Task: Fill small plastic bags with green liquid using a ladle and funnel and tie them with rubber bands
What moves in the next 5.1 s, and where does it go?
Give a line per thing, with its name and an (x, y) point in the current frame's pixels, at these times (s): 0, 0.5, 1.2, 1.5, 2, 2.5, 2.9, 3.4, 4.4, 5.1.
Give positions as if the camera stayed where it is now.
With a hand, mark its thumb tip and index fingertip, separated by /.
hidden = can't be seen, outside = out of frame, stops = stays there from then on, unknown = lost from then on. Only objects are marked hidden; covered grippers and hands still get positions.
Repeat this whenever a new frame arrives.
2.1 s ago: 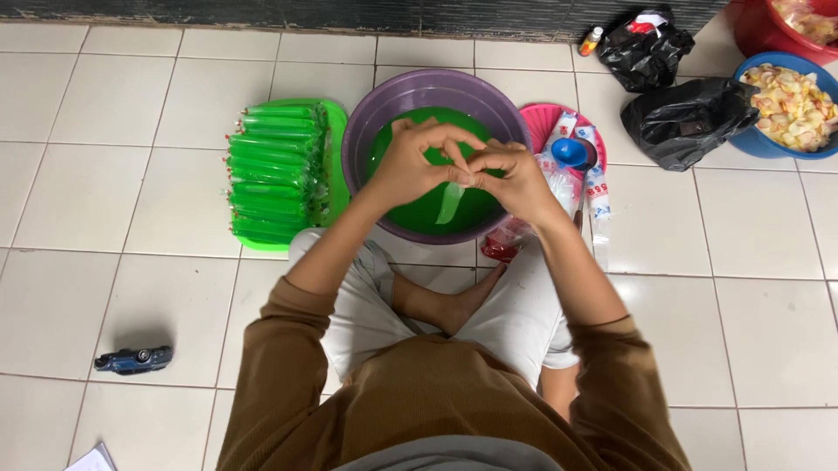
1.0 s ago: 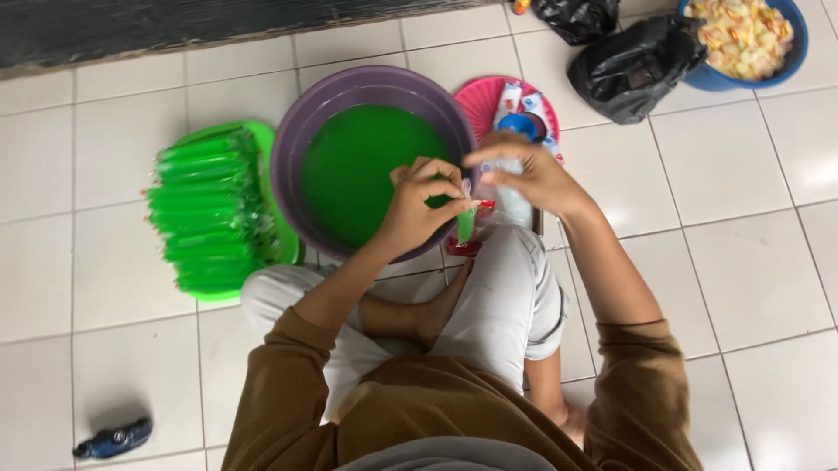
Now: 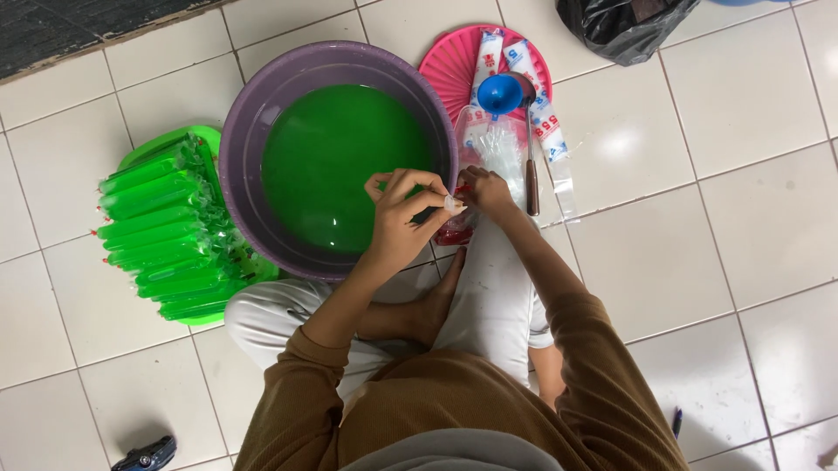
small plastic bag of green liquid: (450, 205) (449, 209) (429, 242) (391, 301) (319, 341) (334, 354) (337, 387) (318, 384) (333, 313) (325, 363)
bunch of red rubber bands: hidden hidden (482, 172) (458, 231) (405, 267) (385, 298) (353, 363) stops
single red rubber band: hidden hidden hidden hidden hidden hidden (342, 347) (350, 348) (365, 305) (351, 374)
left hand: (455, 200)/(448, 211) (453, 206)/(450, 216) (435, 238)/(431, 246) (393, 291)/(390, 303) (324, 336)/(324, 341) (335, 343)/(334, 352) (336, 373)/(338, 371) (337, 382)/(336, 378) (342, 302)/(332, 304) (344, 367)/(341, 360)
right hand: (459, 193)/(460, 179) (471, 195)/(473, 194) (479, 173)/(483, 165) (462, 230)/(460, 222) (413, 259)/(417, 262) (395, 290)/(393, 286) (350, 345)/(334, 336) (355, 338)/(338, 329) (421, 299)/(419, 321) (400, 388)/(429, 414)

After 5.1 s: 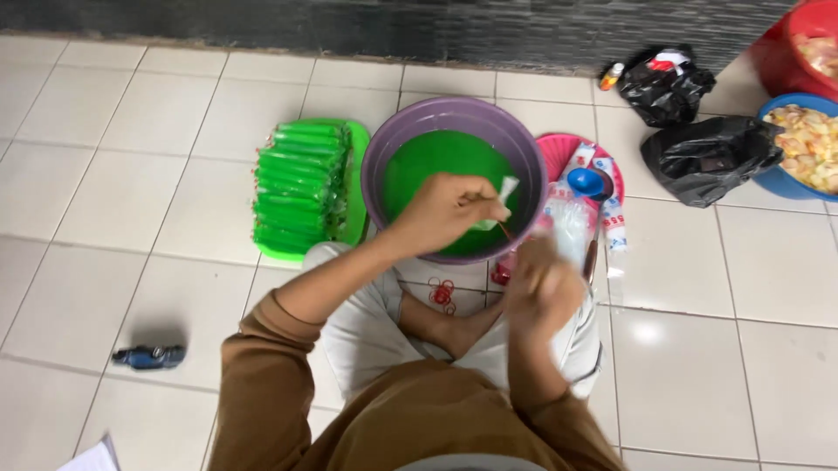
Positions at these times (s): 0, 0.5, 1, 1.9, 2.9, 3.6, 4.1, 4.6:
small plastic bag of green liquid: (495, 212) (487, 219) (465, 203) (479, 234) (464, 245) (460, 204) (473, 224) (472, 244)
single red rubber band: (504, 230) (496, 227) (469, 228) hidden hidden (492, 232) (474, 231) hidden
left hand: (510, 216)/(504, 216) (504, 215)/(500, 220) (477, 197)/(470, 202) (480, 223)/(477, 232) (470, 243)/(466, 242) (486, 244)/(491, 238) (468, 239)/(458, 228) (461, 235)/(478, 223)
right hand: (531, 255)/(544, 284) (537, 254)/(507, 265) (470, 246)/(467, 257) (470, 241)/(466, 242) (473, 246)/(471, 227) (505, 200)/(510, 189) (473, 229)/(502, 215) (481, 228)/(480, 220)

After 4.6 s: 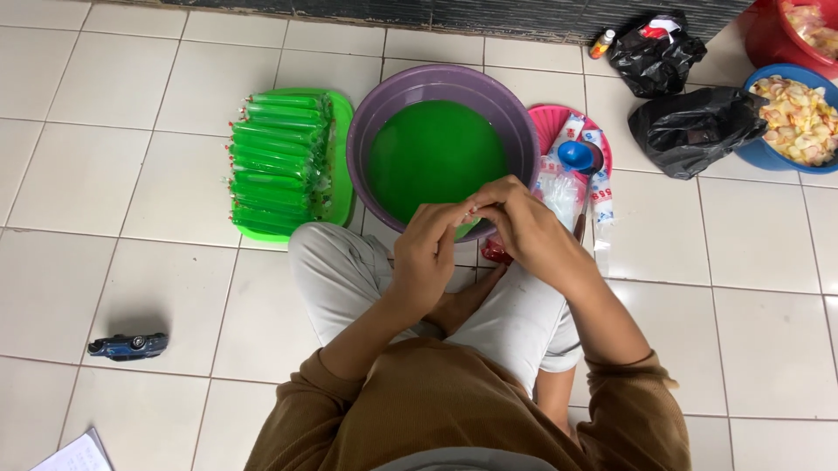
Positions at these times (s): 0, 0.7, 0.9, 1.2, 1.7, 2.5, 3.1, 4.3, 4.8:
small plastic bag of green liquid: (466, 225) (443, 215) (463, 248) (474, 234) (452, 214) (450, 196) (455, 216) (442, 222) (446, 219)
left hand: (455, 216)/(473, 203) (448, 200)/(449, 207) (441, 202)/(448, 216) (453, 207)/(456, 224) (447, 206)/(459, 206) (451, 213)/(455, 205) (456, 208)/(453, 205) (433, 210)/(444, 208) (432, 212)/(440, 214)
right hand: (476, 208)/(475, 200) (491, 213)/(462, 203) (499, 217)/(490, 225) (504, 239)/(504, 247) (479, 214)/(457, 195) (455, 218)/(458, 206) (470, 212)/(469, 191) (452, 217)/(445, 201) (455, 223)/(455, 217)

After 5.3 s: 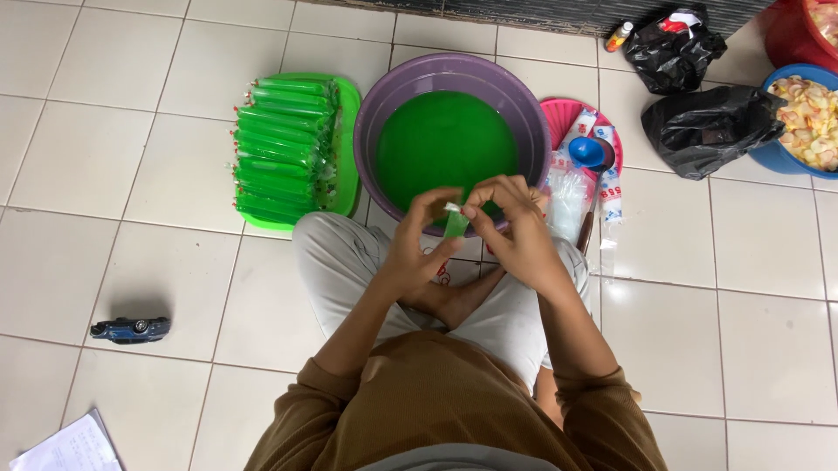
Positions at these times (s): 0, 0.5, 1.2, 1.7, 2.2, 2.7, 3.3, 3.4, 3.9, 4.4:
small plastic bag of green liquid: (456, 222) (387, 214) (275, 106) (281, 101) hidden hidden hidden hidden hidden hidden
single red rubber band: (462, 209) (370, 169) hidden hidden hidden hidden hidden hidden hidden hidden
left hand: (463, 238)/(452, 193) (390, 217)/(385, 201) (283, 127)/(256, 105) (303, 126)/(285, 105) (400, 206)/(404, 188) (532, 240)/(546, 230) (553, 219)/(558, 208) (554, 216)/(559, 207) (557, 205)/(562, 195) (571, 192)/(564, 180)
right hand: (464, 208)/(466, 212) (400, 199)/(394, 192) (305, 119)/(304, 106) (314, 112)/(310, 99) (412, 229)/(406, 218) (565, 240)/(568, 234) (569, 192)/(570, 194) stops

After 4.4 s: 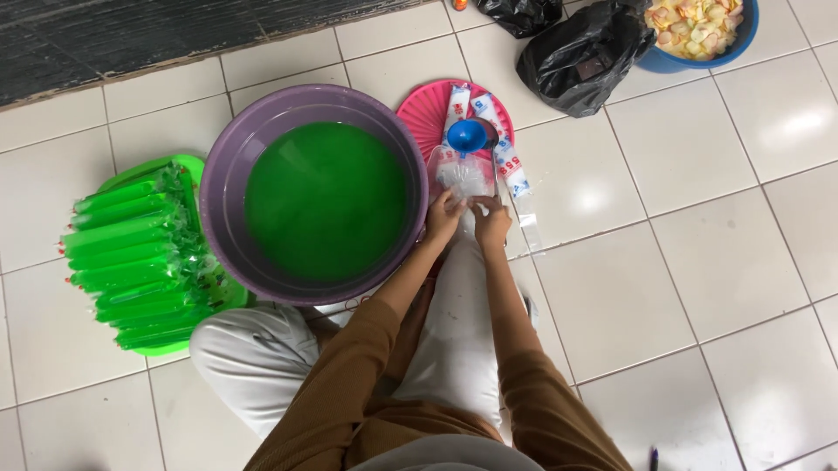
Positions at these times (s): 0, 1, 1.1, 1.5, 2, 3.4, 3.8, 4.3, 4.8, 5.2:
small clear plastic bag: (461, 199) (454, 199) (456, 195) (413, 274) (367, 304) (362, 315) (327, 323) hidden hidden hidden
blue plastic funnel: (466, 136) (495, 170) (507, 187) (460, 263) (380, 305) (360, 273) (314, 287) (352, 267) stops
metal ladle with wooden handle: (495, 177) (495, 177) (495, 177) (495, 177) (495, 177) (506, 164) (437, 131) (386, 168) (356, 224) (379, 233)
left hand: (466, 199)/(457, 187) (465, 215)/(465, 216) (459, 205)/(457, 210) (416, 280)/(404, 278) (373, 310)/(367, 299) (362, 297)/(341, 262) (336, 303)/(299, 273) (350, 279)/(335, 259) stops
right hand: (469, 200)/(471, 199) (493, 197)/(493, 190) (511, 215)/(510, 208) (480, 294)/(477, 293) (405, 334)/(400, 327) (525, 194)/(529, 204) (441, 188)/(455, 175) (398, 196)/(401, 181) (357, 245)/(355, 222) (374, 245)/(376, 239)

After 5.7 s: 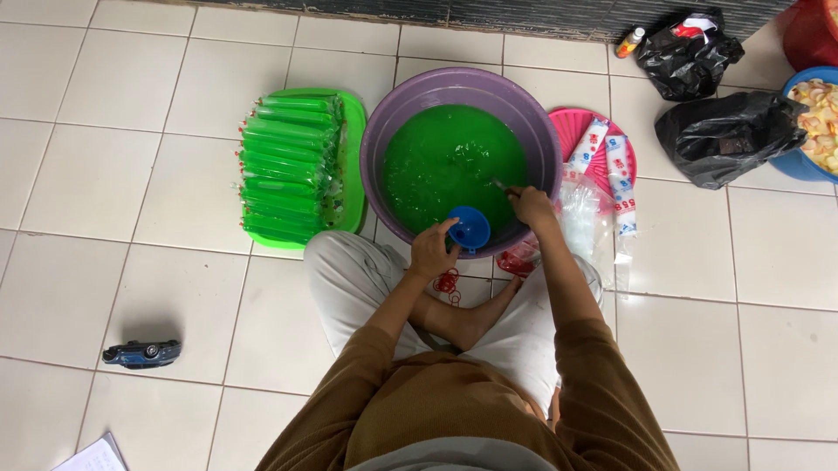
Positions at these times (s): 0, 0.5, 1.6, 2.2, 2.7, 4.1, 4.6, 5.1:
blue plastic funnel: (467, 228) (467, 226) (467, 226) (467, 224) (464, 220) (458, 186) (454, 182) (461, 184)
metal ladle with wooden handle: (499, 184) (505, 182) (457, 196) (497, 172) (522, 173) (535, 170) (526, 187) (533, 213)
left hand: (458, 240)/(457, 217) (459, 240)/(459, 216) (461, 237)/(458, 215) (460, 239)/(458, 213) (464, 239)/(453, 200) (460, 201)/(435, 164) (454, 194)/(429, 156) (459, 195)/(438, 155)
right hand: (511, 195)/(511, 191) (499, 201)/(507, 189) (471, 185)/(467, 185) (531, 178)/(524, 172) (562, 174)/(553, 167) (590, 168)/(575, 162) (577, 204)/(566, 198) (580, 271)/(570, 256)

